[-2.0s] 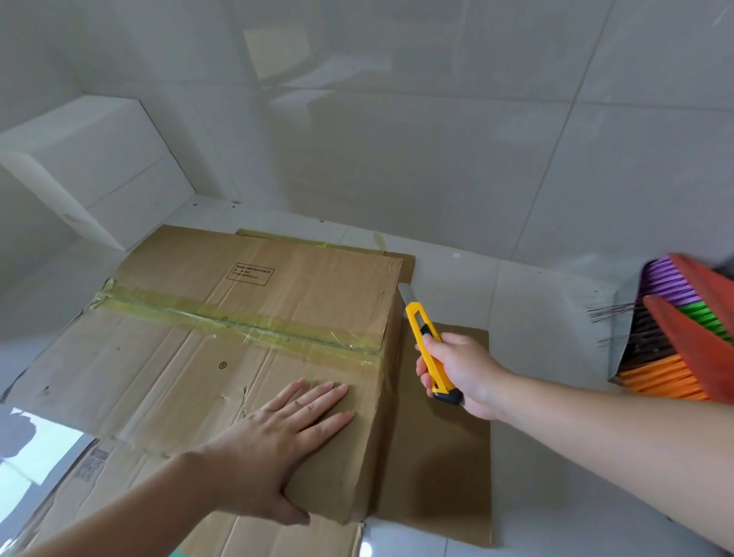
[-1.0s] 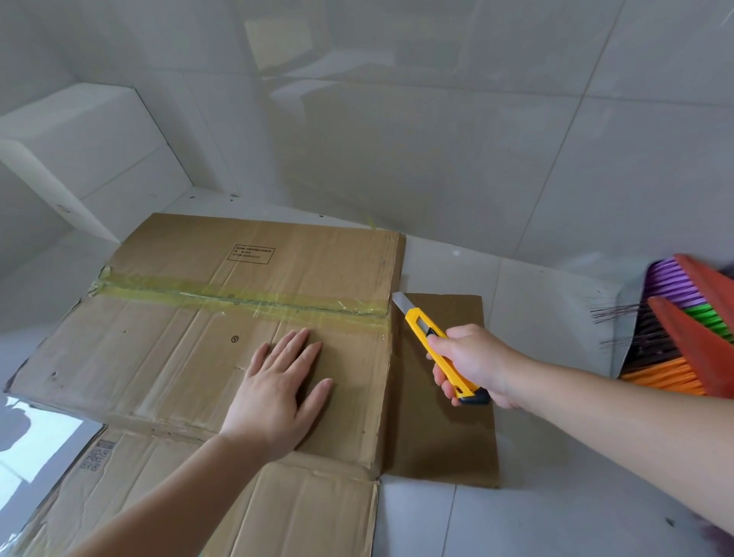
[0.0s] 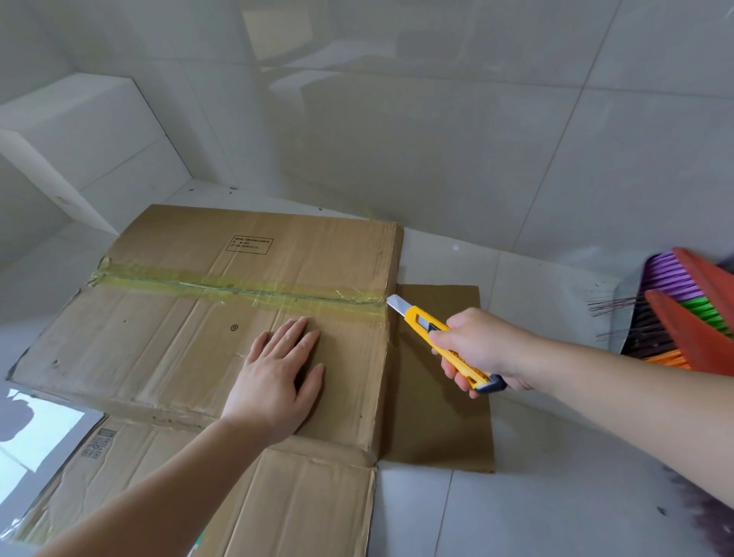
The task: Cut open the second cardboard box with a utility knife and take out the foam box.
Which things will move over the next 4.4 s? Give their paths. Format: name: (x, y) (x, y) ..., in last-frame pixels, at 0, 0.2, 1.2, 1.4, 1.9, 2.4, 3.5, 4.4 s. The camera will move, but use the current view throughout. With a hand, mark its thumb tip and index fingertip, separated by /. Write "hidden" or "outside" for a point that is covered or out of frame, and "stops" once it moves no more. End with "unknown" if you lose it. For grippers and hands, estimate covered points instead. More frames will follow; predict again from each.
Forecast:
yellow utility knife: (443, 346) (442, 358) (458, 370) (453, 376) (450, 379) (443, 346) (434, 329) (439, 330)
left hand: (320, 363)/(317, 326) (321, 361)/(316, 326) (369, 374)/(351, 394) (369, 379)/(349, 399) (375, 400)/(339, 406) (361, 398)/(337, 407) (352, 409)/(324, 415) (376, 405)/(342, 418)
right hand: (433, 334)/(435, 354) (430, 345)/(434, 367) (471, 388)/(460, 361) (464, 392)/(452, 366) (461, 387)/(452, 368) (450, 358)/(439, 331) (436, 343)/(427, 312) (448, 339)/(435, 313)

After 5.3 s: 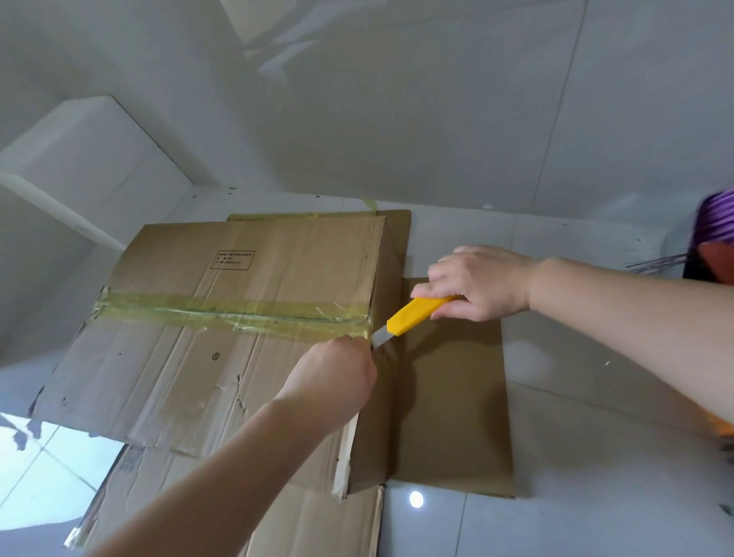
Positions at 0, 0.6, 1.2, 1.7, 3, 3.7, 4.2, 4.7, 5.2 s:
yellow utility knife: (422, 307) (413, 287) (415, 280) (443, 334) (421, 402) (426, 405) (438, 367) (439, 405) (436, 364)
brown cardboard box with yellow tape: (229, 327) (231, 330) (229, 331) (225, 337) (223, 340) (223, 343) (220, 345) stops
left hand: (365, 348)/(358, 363) (367, 347)/(357, 368) (363, 348)/(354, 366) (361, 346)/(350, 368) (353, 355)/(339, 382) (353, 357)/(340, 384) stops
right hand: (427, 309)/(413, 297) (421, 287)/(401, 279) (422, 276)/(406, 268) (435, 334)/(437, 349) (402, 389)/(419, 414) (405, 391)/(419, 425) (416, 358)/(435, 385) (412, 387)/(424, 422) (447, 383)/(446, 354)

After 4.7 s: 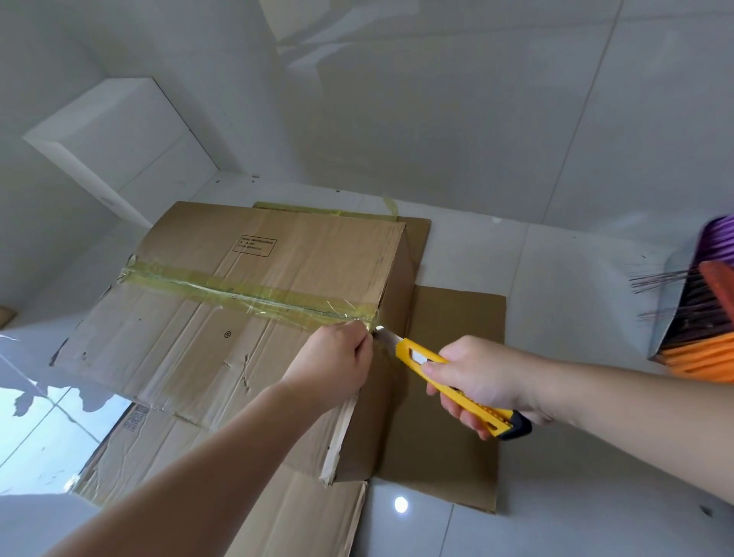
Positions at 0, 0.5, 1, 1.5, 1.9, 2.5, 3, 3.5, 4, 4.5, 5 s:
yellow utility knife: (447, 380) (446, 345) (464, 299) (352, 332) (335, 350) (310, 345) (243, 278) (275, 337) (213, 366) (199, 376) (196, 347)
brown cardboard box with yellow tape: (245, 311) (243, 311) (241, 313) (246, 311) (256, 308) (236, 306) (153, 331) (159, 324) (191, 307) (203, 305) (119, 332)
left hand: (365, 332)/(351, 356) (365, 332)/(352, 356) (372, 335)/(352, 357) (162, 318)/(153, 312) (106, 321)/(85, 326) (81, 342)/(52, 354) (37, 453)/outside (89, 431)/(64, 418) (54, 347)/(30, 338) (67, 332)/(48, 333) (26, 415)/outside
right hand: (424, 363)/(432, 395) (456, 363)/(456, 339) (463, 305)/(481, 317) (338, 326)/(353, 344) (325, 349)/(339, 369) (301, 348)/(313, 366) (235, 284)/(258, 283) (262, 337)/(276, 352) (198, 362)/(211, 383) (189, 371)/(195, 395) (186, 344)/(193, 363)

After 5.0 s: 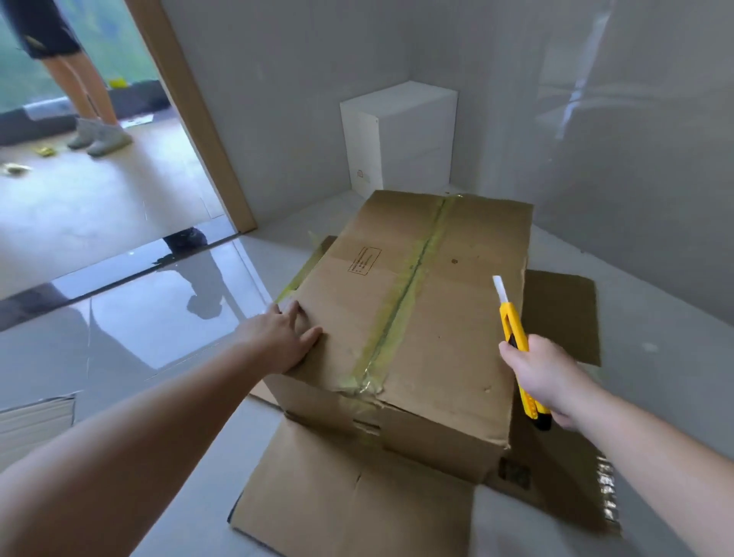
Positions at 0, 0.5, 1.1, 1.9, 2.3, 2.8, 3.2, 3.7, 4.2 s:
yellow utility knife: (521, 350) (696, 413) (710, 427) (705, 507) (703, 507) (691, 516) (724, 534) (719, 536) (677, 540)
brown cardboard box with yellow tape: (411, 293) (492, 313) (488, 302) (514, 316) (517, 314) (517, 314) (509, 308) (516, 310) (522, 314)
left hand: (322, 323)/(295, 301) (436, 387)/(402, 345) (465, 420)/(448, 418) (527, 476)/(494, 448) (528, 469)/(498, 452) (516, 461)/(495, 459) (646, 412)/(612, 404) (652, 419)/(625, 415) (566, 469)/(535, 441)
right hand: (501, 341)/(516, 365) (670, 393)/(675, 423) (687, 406)/(674, 419) (705, 474)/(680, 477) (707, 474)/(679, 478) (694, 485)/(665, 489) (715, 501)/(693, 506) (710, 499)/(691, 506) (665, 502)/(647, 511)

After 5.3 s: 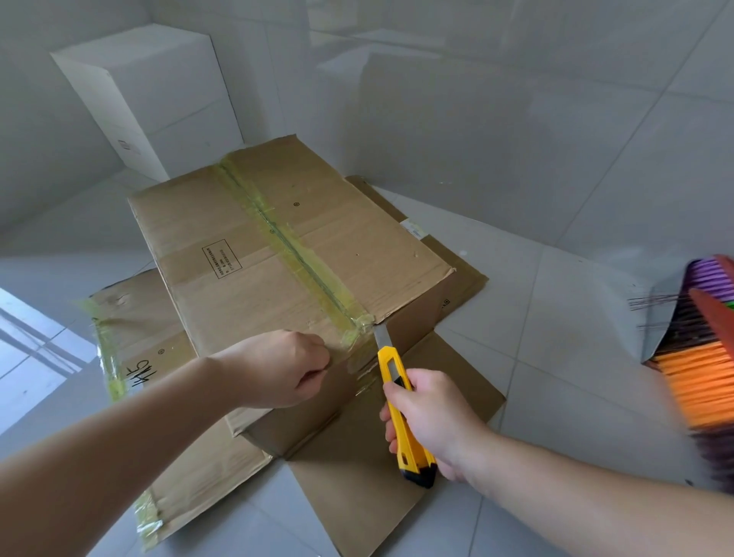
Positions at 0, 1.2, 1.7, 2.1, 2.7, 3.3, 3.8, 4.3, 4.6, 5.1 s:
yellow utility knife: (400, 402) (413, 406) (406, 399) (365, 391) (381, 376) (414, 354) (417, 356) (432, 335) (415, 344) (420, 334)
left hand: (323, 368)/(304, 378) (323, 365)/(303, 377) (275, 396)/(250, 402) (257, 409)/(233, 403) (270, 410)/(248, 413) (304, 380)/(286, 388) (340, 354)/(327, 360) (334, 355)/(318, 369) stops
right hand: (387, 383)/(383, 404) (395, 391)/(394, 411) (413, 413)/(395, 378) (375, 408)/(357, 371) (374, 385)/(370, 352) (415, 368)/(411, 342) (418, 366)/(413, 345) (438, 344)/(425, 322) (422, 352)/(409, 328) (428, 342)/(417, 324)

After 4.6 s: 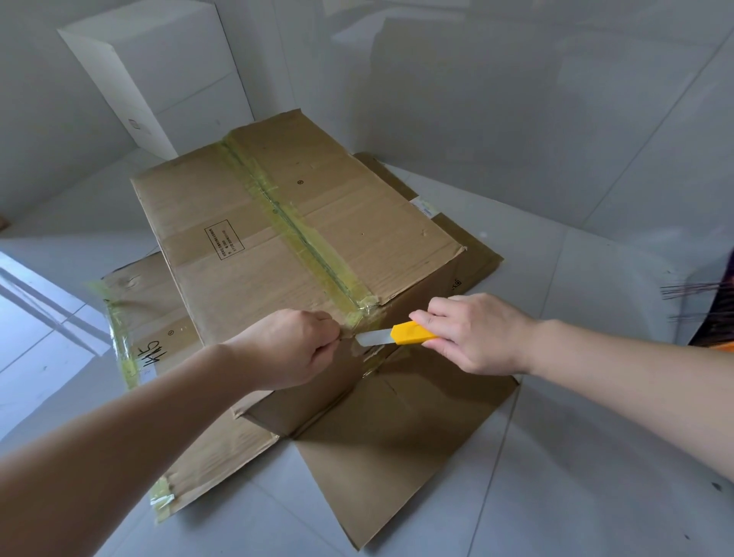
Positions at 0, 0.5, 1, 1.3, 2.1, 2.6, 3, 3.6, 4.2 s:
yellow utility knife: (420, 332) (425, 322) (452, 282) (426, 286) (426, 294) (406, 256) (389, 226) (321, 213) (315, 220)
brown cardboard box with yellow tape: (289, 232) (288, 232) (288, 232) (291, 232) (297, 244) (317, 260) (328, 260) (327, 270) (361, 298)
left hand: (334, 340)/(315, 352) (334, 339)/(316, 353) (349, 337)/(327, 340) (350, 325)/(345, 332) (376, 347)/(360, 361) (348, 293)/(335, 307) (266, 260)/(257, 253) (237, 193)/(215, 185) (260, 219)/(229, 204)
right hand: (426, 341)/(414, 315) (432, 331)/(423, 311) (457, 294)/(455, 279) (426, 289)/(423, 282) (407, 287)/(426, 300) (406, 265)/(418, 261) (379, 223)/(391, 231) (331, 223)/(330, 215) (310, 226)/(310, 221)

